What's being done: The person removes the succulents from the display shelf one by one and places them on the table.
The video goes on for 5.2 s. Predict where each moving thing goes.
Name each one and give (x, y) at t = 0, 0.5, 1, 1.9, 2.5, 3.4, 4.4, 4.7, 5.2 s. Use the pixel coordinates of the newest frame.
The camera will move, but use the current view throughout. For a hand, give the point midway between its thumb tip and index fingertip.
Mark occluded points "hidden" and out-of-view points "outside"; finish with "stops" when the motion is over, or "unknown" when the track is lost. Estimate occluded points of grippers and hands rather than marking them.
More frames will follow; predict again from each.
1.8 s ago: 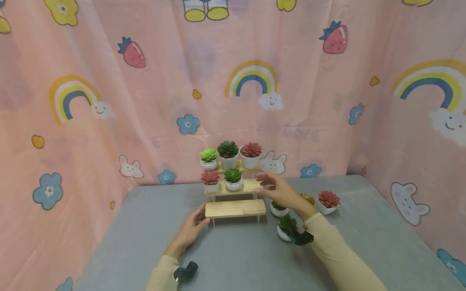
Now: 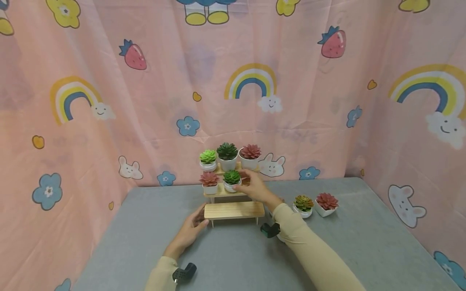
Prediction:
green succulent in ribbed round white pot: (232, 181) (232, 181) (233, 182) (243, 186) (261, 195) (297, 205) (312, 224) (311, 227) (310, 228)
right hand: (242, 178) (240, 179) (240, 180) (249, 184) (269, 194) (303, 203) (317, 221) (316, 223) (316, 225)

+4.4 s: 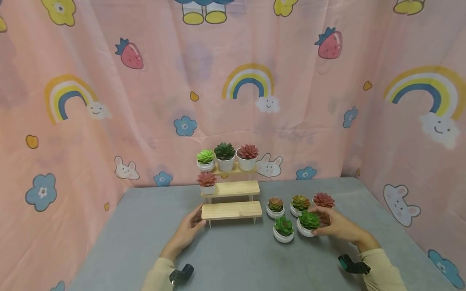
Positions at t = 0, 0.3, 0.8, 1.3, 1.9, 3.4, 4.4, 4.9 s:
right hand: (314, 220) (313, 223) (313, 225) (313, 222) (314, 215) (291, 195) (251, 193) (240, 190)

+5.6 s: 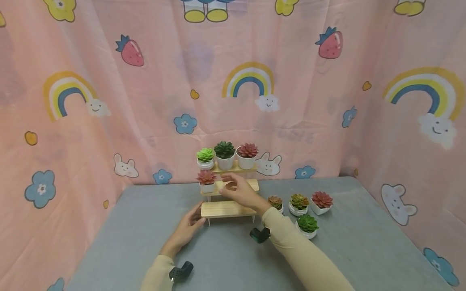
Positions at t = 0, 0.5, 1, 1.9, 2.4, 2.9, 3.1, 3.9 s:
pink succulent in square white pot: (207, 181) (206, 181) (206, 181) (213, 186) (230, 191) (255, 200) (264, 203) (310, 202)
right hand: (227, 183) (219, 179) (217, 178) (221, 184) (238, 189) (262, 197) (271, 200) (317, 200)

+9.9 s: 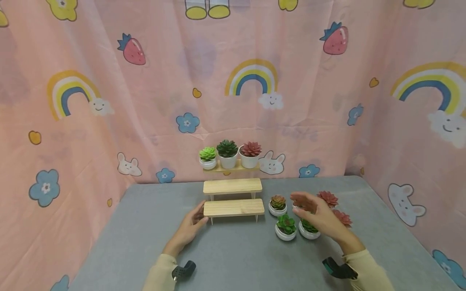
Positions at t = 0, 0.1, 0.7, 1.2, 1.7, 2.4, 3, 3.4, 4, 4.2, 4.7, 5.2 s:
dark red succulent in large round white pot: (250, 154) (250, 154) (250, 154) (250, 154) (250, 155) (250, 155) (253, 156) (258, 159) (267, 169) (268, 171) (273, 179) (283, 192)
right hand: (297, 200) (293, 196) (275, 170) (265, 154) (258, 149) (256, 151) (259, 153) (263, 155) (272, 165) (272, 168) (280, 175) (289, 188)

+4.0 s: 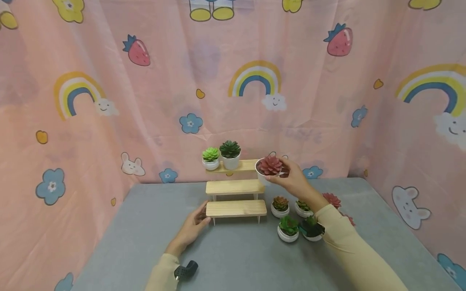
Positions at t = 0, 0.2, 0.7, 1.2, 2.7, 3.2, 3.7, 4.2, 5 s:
dark red succulent in large round white pot: (269, 170) (270, 172) (276, 180) (285, 194) (303, 239) (300, 253) stops
right hand: (275, 166) (275, 170) (283, 177) (292, 190) (308, 232) (306, 245) (305, 246) (310, 232) (272, 186)

